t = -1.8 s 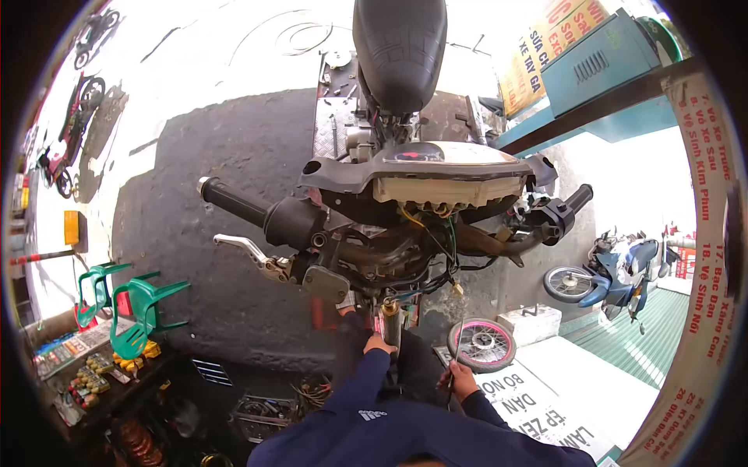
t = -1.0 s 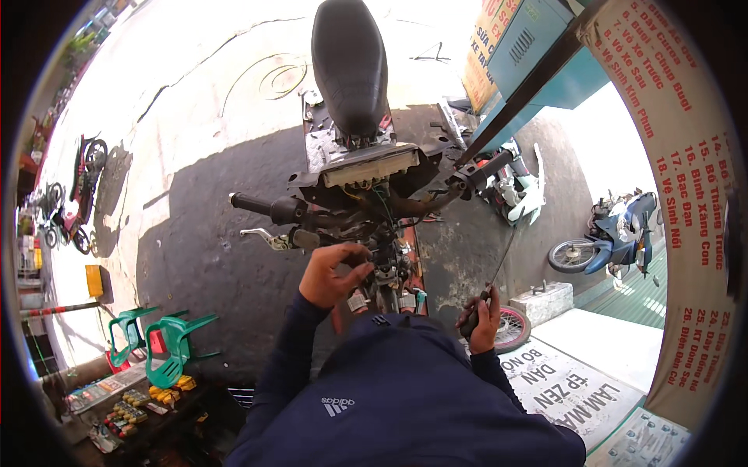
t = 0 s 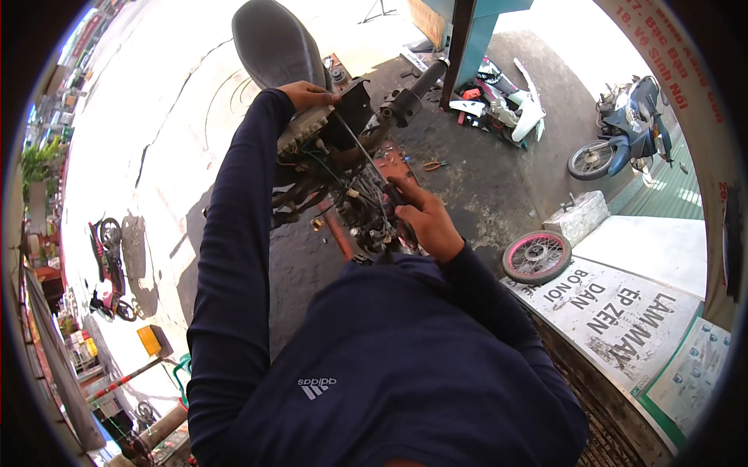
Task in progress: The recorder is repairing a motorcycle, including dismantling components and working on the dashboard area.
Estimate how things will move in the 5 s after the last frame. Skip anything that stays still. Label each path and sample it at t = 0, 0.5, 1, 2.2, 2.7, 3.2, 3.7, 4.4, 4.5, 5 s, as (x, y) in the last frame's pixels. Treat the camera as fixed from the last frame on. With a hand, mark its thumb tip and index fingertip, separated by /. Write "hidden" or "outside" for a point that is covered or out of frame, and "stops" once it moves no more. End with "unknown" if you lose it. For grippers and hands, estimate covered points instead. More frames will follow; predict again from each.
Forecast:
long screwdriver with black handle: (383, 181) (387, 182) (381, 177) (380, 187) (386, 182) (381, 183) (381, 196) (391, 212) stops
black plastic handlebar cover: (330, 126) (329, 126) (330, 124) (306, 142) (306, 142) (313, 134) (306, 130) (308, 133) (308, 134) (297, 143)
left hand: (338, 101)/(330, 98) (336, 97)/(332, 97) (335, 100)/(331, 100) (365, 155)/(374, 154) (352, 170)/(350, 168) (298, 143)/(288, 141) (338, 113)/(338, 109) (345, 106)/(338, 105) (345, 106)/(338, 106) (340, 127)/(332, 128)
right hand: (400, 211)/(390, 183) (408, 201)/(388, 181) (392, 196)/(388, 169) (380, 180)/(369, 176) (379, 166)/(372, 170) (373, 163)/(365, 166) (371, 164)/(365, 167) (389, 193)/(385, 197) (390, 197)/(385, 200) (391, 198)/(386, 206)

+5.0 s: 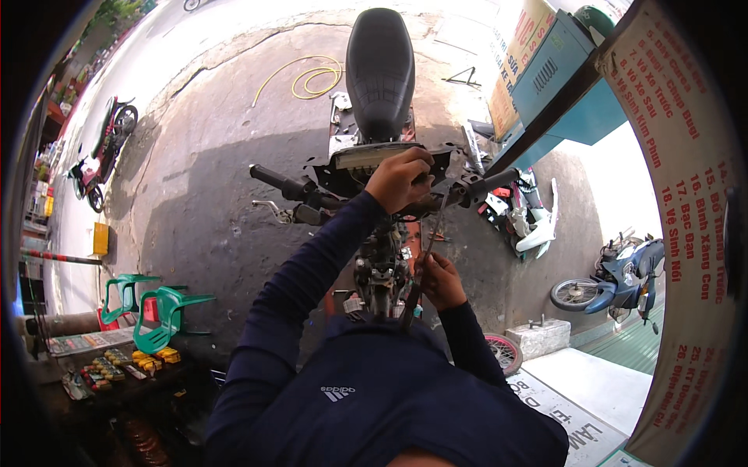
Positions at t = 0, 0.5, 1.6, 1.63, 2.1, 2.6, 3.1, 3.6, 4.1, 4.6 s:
long screwdriver with black handle: (423, 266) (357, 259) (366, 240) (366, 239) (366, 238) (365, 239) (352, 247) (356, 241) (353, 246) (345, 239)
black plastic handlebar cover: (376, 167) (373, 173) (393, 164) (392, 162) (392, 162) (382, 167) (384, 168) (395, 165) (394, 166) (384, 169)
left hand: (422, 179)/(417, 177) (346, 220)/(352, 229) (333, 160)/(334, 149) (333, 160)/(334, 149) (331, 160)/(333, 151) (333, 176)/(339, 163) (347, 195)/(357, 191) (336, 159)/(338, 152) (336, 159)/(339, 152) (323, 158)/(322, 150)
right hand: (426, 256)/(418, 259) (354, 228)/(352, 239) (357, 203)/(353, 213) (357, 203)/(354, 213) (358, 204)/(354, 213) (361, 204)/(357, 213) (360, 235)/(341, 241) (359, 235)/(349, 246) (350, 244)/(345, 241) (351, 227)/(340, 227)

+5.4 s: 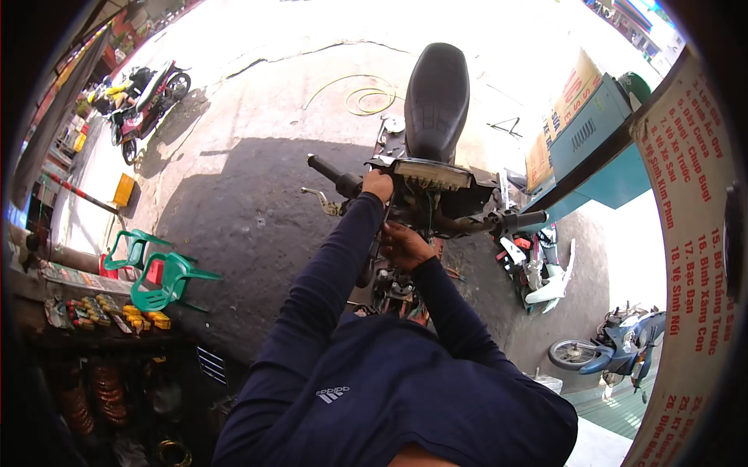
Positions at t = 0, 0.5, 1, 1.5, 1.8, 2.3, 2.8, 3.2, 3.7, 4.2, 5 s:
long screwdriver with black handle: (374, 248) (385, 245) (383, 248) (383, 241) (395, 265) (424, 291) (420, 262) (419, 258) (421, 251) (417, 243) (428, 248)
black plastic handlebar cover: (432, 187) (435, 186) (437, 187) (429, 186) (428, 181) (426, 177) (426, 172) (430, 174) (431, 178) (428, 173) (425, 171)
left hand: (388, 180)/(389, 177) (390, 196)/(391, 190) (389, 196)/(391, 187) (394, 188)/(392, 181) (398, 187)/(397, 177) (393, 179)/(392, 170) (392, 174)/(393, 162) (386, 179)/(393, 168) (382, 183)/(397, 183) (398, 176)/(402, 175) (394, 173)/(398, 171)
right hand: (388, 223)/(384, 223) (393, 223)/(388, 224) (395, 217)/(390, 218) (395, 214)/(390, 218) (399, 242)/(395, 244) (420, 297)/(411, 298) (421, 254)/(414, 253) (420, 243)/(413, 243) (427, 235)/(417, 232) (422, 229)/(416, 227) (431, 234)/(422, 231)

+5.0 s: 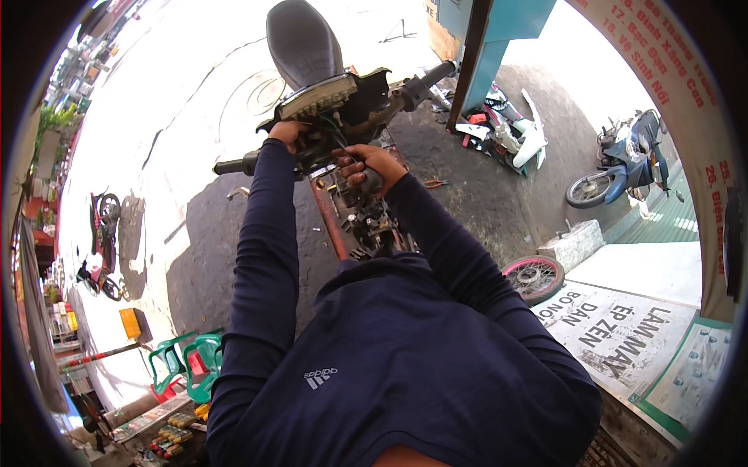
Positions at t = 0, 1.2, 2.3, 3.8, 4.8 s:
long screwdriver with black handle: (355, 163) (341, 176) (348, 179) (360, 173) (355, 179)
left hand: (302, 129)/(306, 125) (285, 119)/(283, 115) (295, 118)/(292, 113) stops
right hand: (349, 150)/(339, 152) (342, 161)/(327, 162) (337, 168)/(330, 162) (349, 154)/(347, 157) (344, 153)/(339, 157)

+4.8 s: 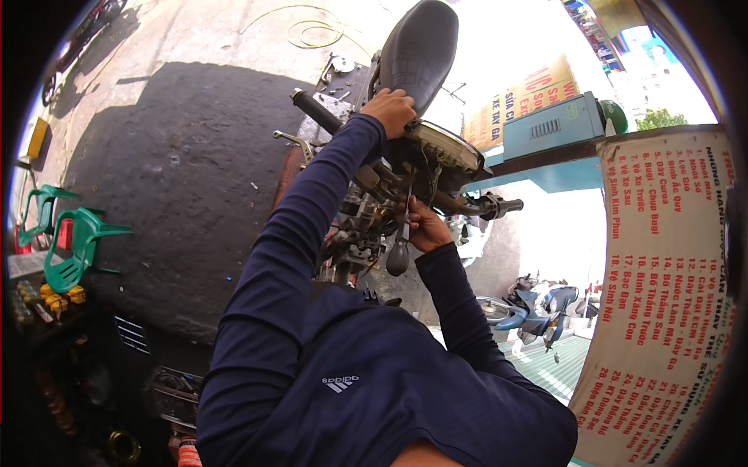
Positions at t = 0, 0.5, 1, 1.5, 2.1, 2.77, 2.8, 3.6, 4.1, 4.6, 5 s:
long screwdriver with black handle: (404, 228) (402, 225) (405, 231) (408, 248) (471, 258) (516, 197) (516, 198) (524, 207) (505, 244) (455, 335) (475, 316)
black plastic handlebar cover: (435, 155) (431, 153) (425, 141) (422, 124) (398, 76) (210, 105) (203, 121) (201, 272) (310, 304) (415, 338) (446, 313)
left hand: (401, 128)/(405, 121) (399, 127)/(402, 120) (396, 116)/(399, 114) (393, 105)/(392, 104) (367, 40)/(362, 35) (167, 158)/(154, 165) (161, 194)/(149, 201) (197, 336)/(185, 331) (281, 337)/(273, 338) (387, 333)/(382, 333) (429, 300)/(428, 296)
right hand: (414, 201)/(406, 198) (414, 196)/(404, 194) (416, 200)/(408, 198) (417, 217)/(409, 220) (481, 239)/(470, 249) (511, 195)/(507, 195) (511, 195)/(506, 195) (522, 196)/(515, 191) (505, 237)/(504, 225) (463, 328)/(451, 326) (479, 312)/(467, 317)

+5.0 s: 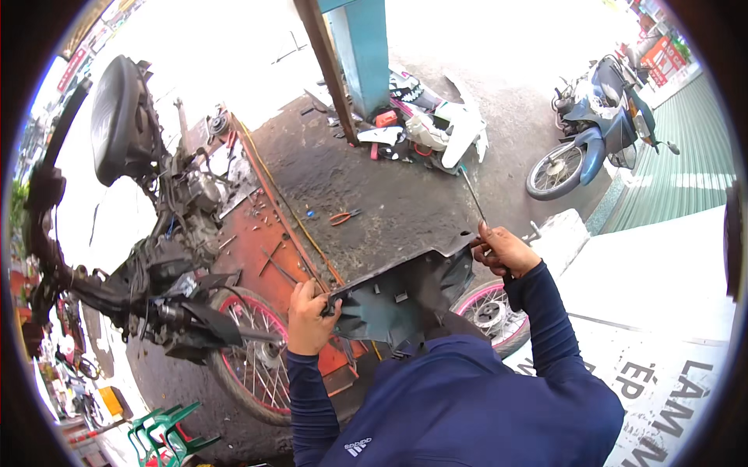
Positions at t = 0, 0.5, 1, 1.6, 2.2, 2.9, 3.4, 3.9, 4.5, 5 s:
long screwdriver with black handle: (489, 233) (515, 168) (481, 126) (463, 132) (472, 176) (445, 208) (447, 208) (450, 209) (435, 214) (389, 207)
black plastic handlebar cover: (403, 294) (457, 150) (441, 115) (432, 119) (419, 124) (419, 124) (419, 124) (419, 124) (419, 124) hidden
hex key set in teal holder: hidden hidden hidden hidden (326, 240) (339, 332) (316, 345) stops
left hand: (341, 303)/(331, 300) (409, 167)/(409, 146) (408, 106)/(407, 111) (397, 115)/(399, 117) (370, 180)/(370, 175) (352, 340)/(343, 344) (343, 336)/(343, 342) (345, 328)/(342, 330) (361, 340)/(353, 340) (372, 328)/(371, 329)
right hand: (483, 221)/(476, 249) (502, 158)/(500, 159) (469, 125)/(473, 122) (455, 135)/(460, 132) (471, 183)/(476, 182) (451, 209)/(450, 200) (452, 209)/(450, 200) (453, 210)/(452, 201) (439, 214)/(437, 206) (396, 213)/(398, 204)

